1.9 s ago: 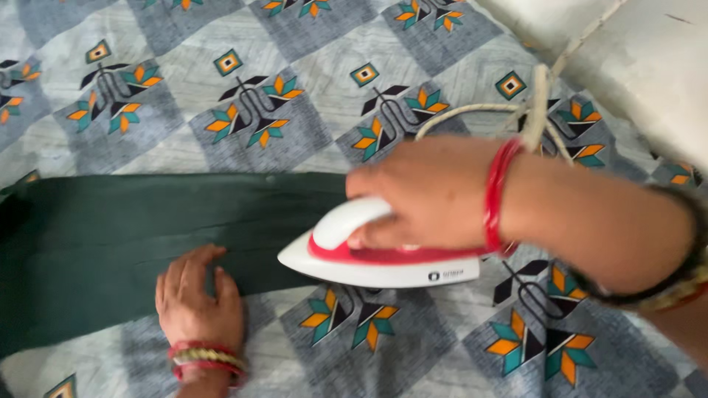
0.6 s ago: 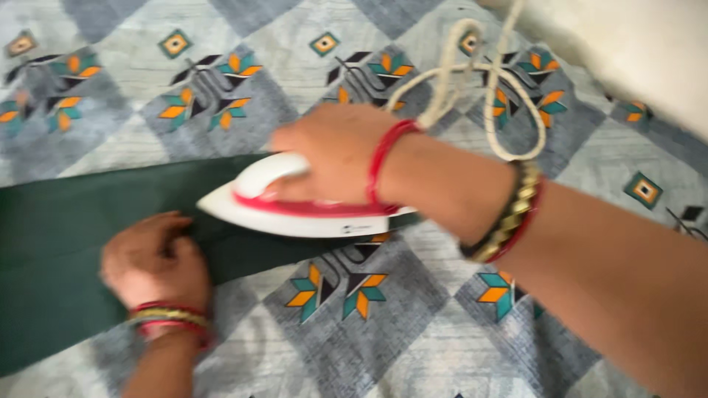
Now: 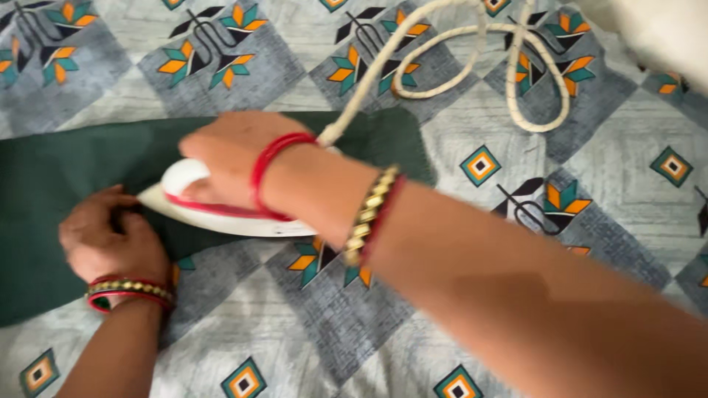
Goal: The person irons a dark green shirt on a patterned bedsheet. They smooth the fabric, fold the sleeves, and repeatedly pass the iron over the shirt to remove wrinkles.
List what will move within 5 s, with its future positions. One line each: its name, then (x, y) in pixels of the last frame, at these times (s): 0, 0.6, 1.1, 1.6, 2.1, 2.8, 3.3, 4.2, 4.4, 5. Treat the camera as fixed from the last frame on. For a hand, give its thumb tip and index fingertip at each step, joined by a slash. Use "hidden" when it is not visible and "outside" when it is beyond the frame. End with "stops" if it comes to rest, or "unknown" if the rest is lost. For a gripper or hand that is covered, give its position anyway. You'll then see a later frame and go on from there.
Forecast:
red and white electric iron: (227, 208) (208, 225) (317, 213) (169, 175) (181, 185) (169, 187) (232, 194) (240, 205) (278, 223) (123, 230)
left hand: (121, 223)/(134, 209) (99, 249)/(92, 236) (94, 242)/(88, 216) (117, 245)/(65, 204) (113, 256)/(57, 211) (107, 260)/(61, 215) (99, 257)/(52, 215) (102, 260)/(58, 218) (96, 259)/(53, 214) (16, 253)/(17, 213)
right hand: (185, 198)/(206, 172) (174, 219)/(197, 189) (276, 219)/(284, 192) (130, 164)/(118, 130) (169, 199)/(154, 177) (133, 192)/(142, 171) (207, 192)/(205, 163) (208, 204)/(194, 171) (249, 230)/(224, 209) (89, 237)/(68, 192)

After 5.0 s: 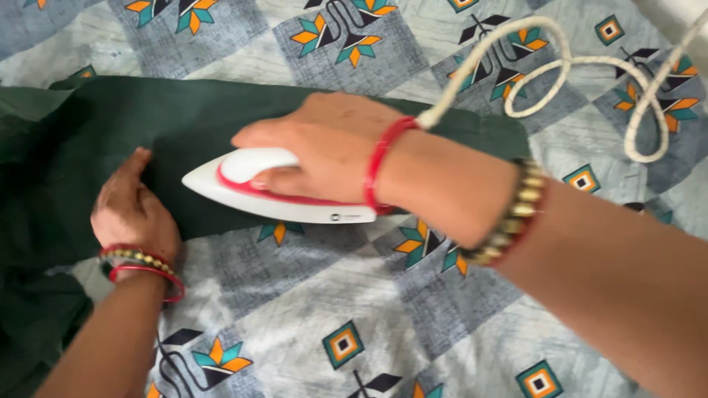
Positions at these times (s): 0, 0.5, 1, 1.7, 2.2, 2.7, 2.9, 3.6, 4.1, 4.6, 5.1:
red and white electric iron: (282, 190) (234, 179) (198, 114) (173, 129) (309, 199) (346, 192) (439, 202) (420, 186) (615, 89) outside outside
left hand: (140, 191)/(145, 154) (107, 168)/(96, 124) (101, 168)/(87, 122) (107, 176)/(90, 123) (120, 169)/(109, 119) (116, 171)/(94, 128) (190, 200)/(149, 163) (193, 206)/(143, 159) (275, 197)/(228, 164) (419, 102)/(402, 73) (436, 39)/(416, 18)
right hand: (260, 191)/(239, 146) (220, 165)/(203, 132) (174, 87)/(186, 60) (148, 117)/(164, 98) (291, 193)/(290, 163) (309, 162)/(320, 141) (405, 198)/(398, 169) (369, 189)/(364, 160) (552, 83)/(533, 59) outside outside

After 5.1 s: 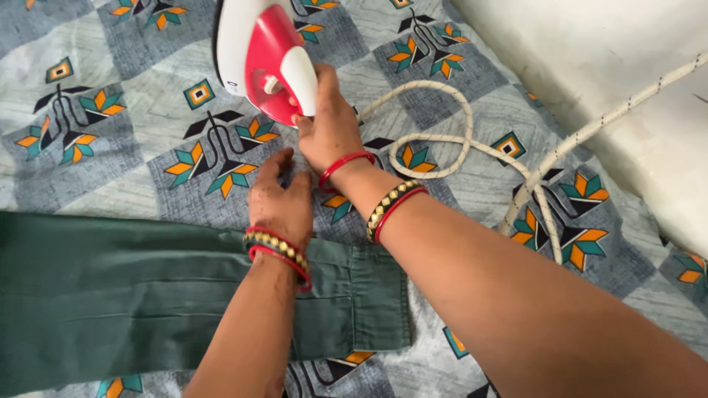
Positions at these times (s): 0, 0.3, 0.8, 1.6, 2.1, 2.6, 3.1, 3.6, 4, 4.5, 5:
red and white electric iron: (263, 57) (258, 55) (258, 77) stops
dark green shirt: (133, 298) (133, 298) (133, 298) outside outside outside outside outside outside outside (104, 334)
left hand: (299, 173)/(283, 151) (296, 162)/(287, 147) (255, 175)/(250, 155) outside outside outside outside outside outside outside (47, 89)/(2, 50)
right hand: (298, 117)/(308, 71) (284, 122)/(302, 88) (277, 152)/(299, 124) (151, 235)/(193, 201) (179, 244)/(218, 191) (136, 213)/(197, 182) outside/(266, 13) outside outside outside outside/(53, 31)

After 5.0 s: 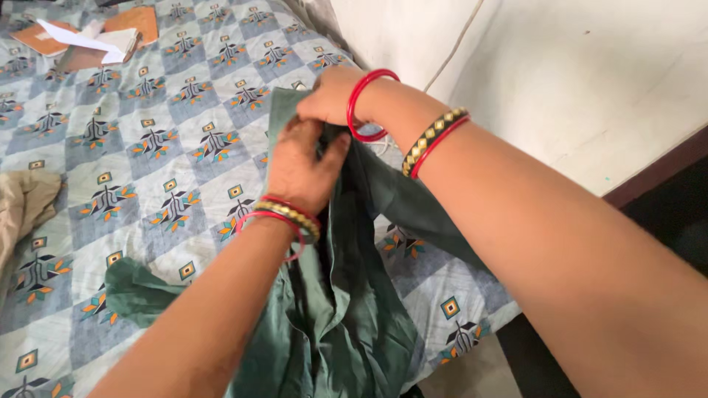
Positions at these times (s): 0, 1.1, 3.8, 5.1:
dark green shirt: (337, 271) (284, 237) (499, 299) (431, 315)
left hand: (339, 136)/(325, 117) (227, 74)/(210, 72) (112, 280)/(139, 258) (227, 314)/(210, 284)
right hand: (300, 113)/(321, 112) (268, 111)/(277, 63) (462, 113)/(470, 105) (357, 259)/(365, 230)

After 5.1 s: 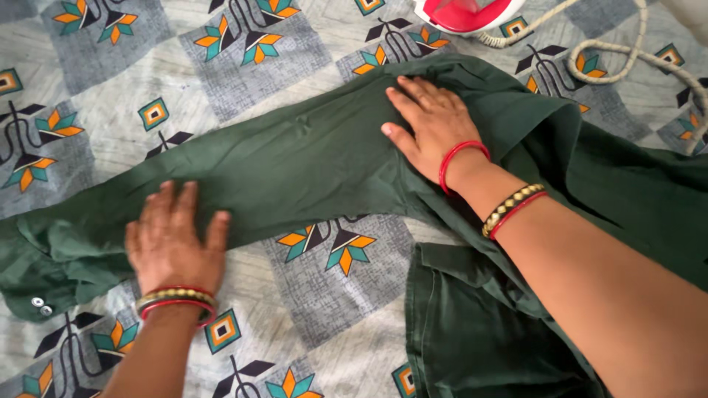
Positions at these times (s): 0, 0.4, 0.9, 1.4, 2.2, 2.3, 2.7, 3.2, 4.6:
dark green shirt: (487, 188) (465, 190) (454, 184) (422, 157) (436, 159) (430, 152) (433, 173) (432, 173) (371, 194)
left hand: (222, 217)/(186, 184) (32, 277)/outside outside outside (38, 266)/(33, 283) (33, 269)/(22, 288) (8, 283)/outside (39, 274)/(17, 274) (73, 330)/(85, 347)
right hand: (384, 129)/(389, 89) (307, 192)/(296, 160) (246, 208)/(239, 166) (253, 158)/(256, 155) (259, 153)/(276, 147) (259, 150)/(277, 146) (216, 166)/(209, 157) (171, 297)/(128, 272) (25, 298)/(47, 284)

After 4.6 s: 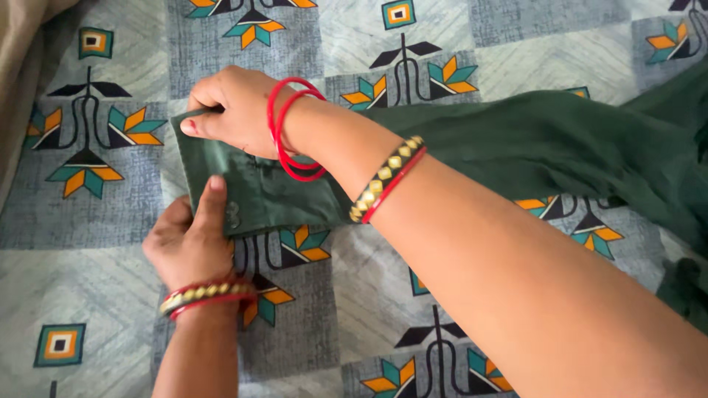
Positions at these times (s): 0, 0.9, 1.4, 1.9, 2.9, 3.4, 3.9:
dark green shirt: (564, 149) (591, 153) outside outside outside outside outside
left hand: (217, 179)/(219, 199) (223, 179)/(218, 122) (256, 148)/(238, 90) (465, 111)/(474, 69) (473, 106)/(477, 48) (672, 66)/(652, 53) (700, 111)/(656, 107)
right hand: (187, 132)/(202, 127) (239, 175)/(230, 137) (540, 82)/(554, 39) (638, 139)/(662, 111) outside outside outside

